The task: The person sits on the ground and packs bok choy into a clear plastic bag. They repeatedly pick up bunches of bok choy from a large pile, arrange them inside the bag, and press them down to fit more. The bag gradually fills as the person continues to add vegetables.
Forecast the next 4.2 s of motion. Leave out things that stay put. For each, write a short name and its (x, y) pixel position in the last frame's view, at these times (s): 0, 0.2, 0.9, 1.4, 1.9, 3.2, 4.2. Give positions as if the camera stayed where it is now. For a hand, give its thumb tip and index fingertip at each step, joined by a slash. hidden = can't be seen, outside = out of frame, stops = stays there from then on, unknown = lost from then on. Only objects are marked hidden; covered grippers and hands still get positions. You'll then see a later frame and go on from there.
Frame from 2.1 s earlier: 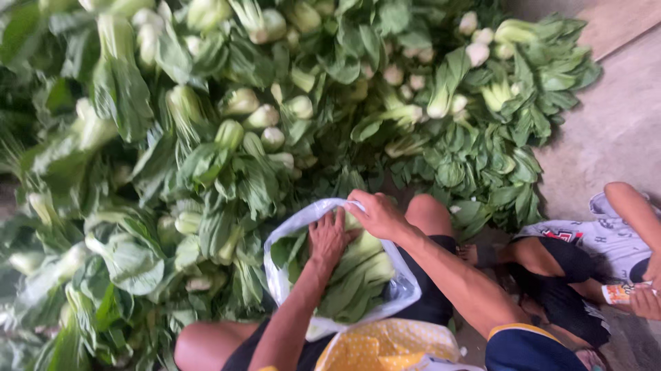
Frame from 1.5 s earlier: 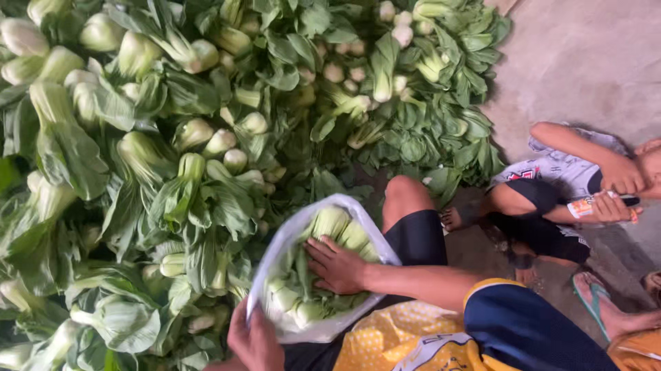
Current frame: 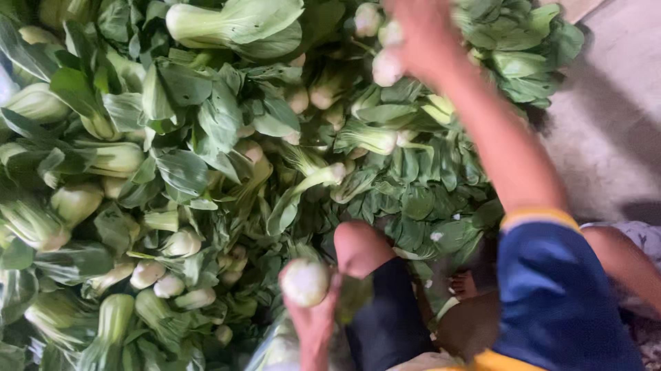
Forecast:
bunch of bok choy: (310, 283) (290, 301) (314, 300) (298, 290) (272, 290) (331, 332) outside
left hand: (341, 276)/(300, 257) (323, 290)/(273, 261) (320, 312)/(309, 282) (298, 301)/(283, 268) (290, 293)/(271, 277) (332, 350)/(330, 322) outside
right hand: (388, 52)/(388, 8) (403, 38)/outside (411, 19)/(422, 5) (407, 53)/(417, 13) (399, 144)/(382, 116) (359, 166)/(372, 122) outside/(241, 343)

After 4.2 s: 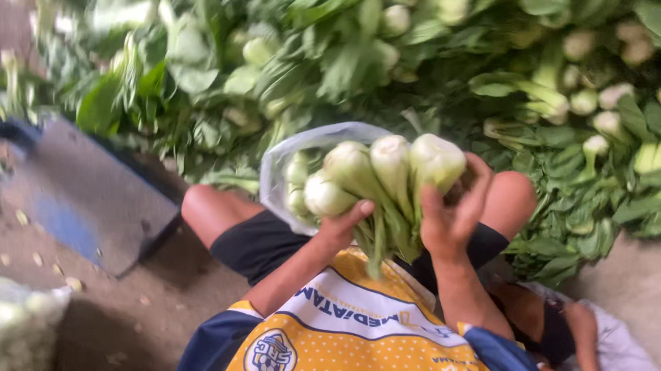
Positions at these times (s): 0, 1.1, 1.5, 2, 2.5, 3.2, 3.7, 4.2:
clear plastic bag: (315, 175) (348, 172) (349, 173) (342, 173) (344, 176) (357, 187) (351, 196) (362, 208)
bunch of bok choy: (380, 191) (314, 186) (338, 187) (328, 176) (336, 180) (353, 190) (351, 196) (372, 202)
left hand: (368, 208)/(367, 187) (295, 140)/(289, 130) (308, 129)/(310, 121) (291, 181)/(282, 160) (285, 210)/(284, 194) (307, 146)/(307, 143) (291, 168)/(288, 149) (247, 224)/(253, 211)
right hand: (421, 198)/(463, 152) (337, 170)/(328, 141) (318, 169)/(312, 145) (306, 197)/(305, 186) (310, 225)/(304, 208) (319, 185)/(313, 170) (336, 198)/(334, 186) (458, 201)/(461, 197)

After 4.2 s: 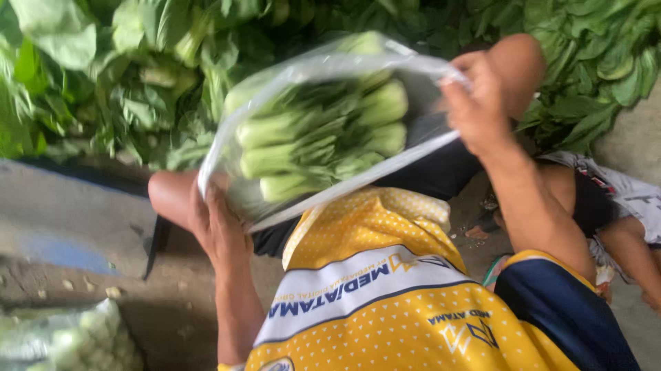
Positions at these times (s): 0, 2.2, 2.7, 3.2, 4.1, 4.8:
clear plastic bag: (330, 134) (330, 121) stops
bunch of bok choy: hidden (508, 54) (519, 17) (418, 79) (430, 101) (428, 76)
left hand: (208, 197)/(209, 180) (472, 34)/outside (527, 53)/outside (443, 80)/(407, 25) (429, 105)/(420, 73) (438, 98)/(409, 26)
right hand: (448, 82)/(452, 75) (539, 91)/(516, 24) outside outside outside outside

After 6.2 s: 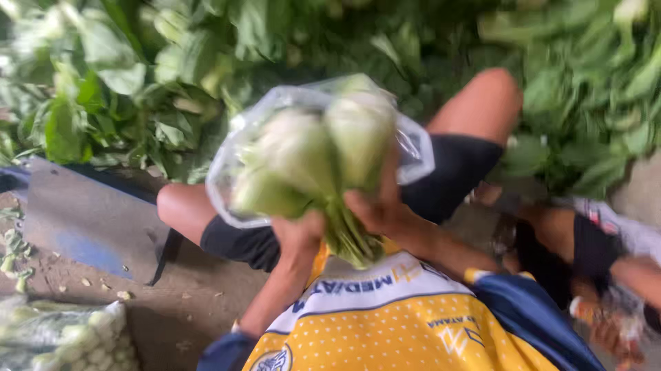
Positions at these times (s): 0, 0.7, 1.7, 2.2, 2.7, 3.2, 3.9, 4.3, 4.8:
clear plastic bag: (315, 153) (340, 153) (323, 160) (320, 176) (359, 158) (356, 146) (327, 144) (327, 143) (332, 139)
bunch of bok choy: (315, 160) (300, 145) (325, 173) (307, 193) (341, 175) (358, 159) (358, 159) (341, 154) (346, 151)
single bok choy head: hidden hidden hidden hidden (659, 50) (314, 73) (339, 112) (335, 104) (333, 88)
left hand: (330, 206)/(314, 183) (298, 204)/(292, 158) (367, 151)/(357, 127) (370, 174)/(357, 142) (404, 132)/(412, 110) (332, 135)/(275, 67) (373, 105)/(362, 97) (398, 120)/(386, 87) (378, 195)/(374, 181)
right hand: (344, 198)/(354, 155) (415, 127)/(419, 136) (402, 130)/(403, 135) (443, 127)/(444, 118) (611, 65)/outside (377, 71)/(384, 58) (363, 69)/(381, 76) (378, 75)/(388, 73) (426, 159)/(427, 167)

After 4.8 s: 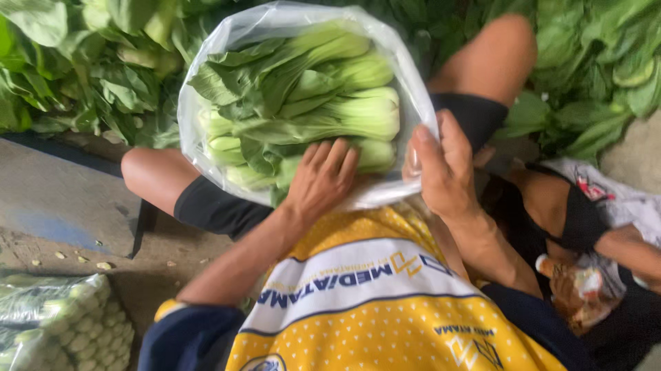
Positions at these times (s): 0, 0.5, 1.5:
clear plastic bag: (308, 106) (313, 92) (319, 86)
bunch of bok choy: (325, 118) (330, 110) (353, 106)
single bok choy head: (305, 52) (305, 52) (319, 35)
left hand: (362, 171)/(357, 156) (392, 127)/(374, 88) (371, 36)/(360, 21)
right hand: (419, 136)/(419, 145) (434, 115)/(443, 131) outside

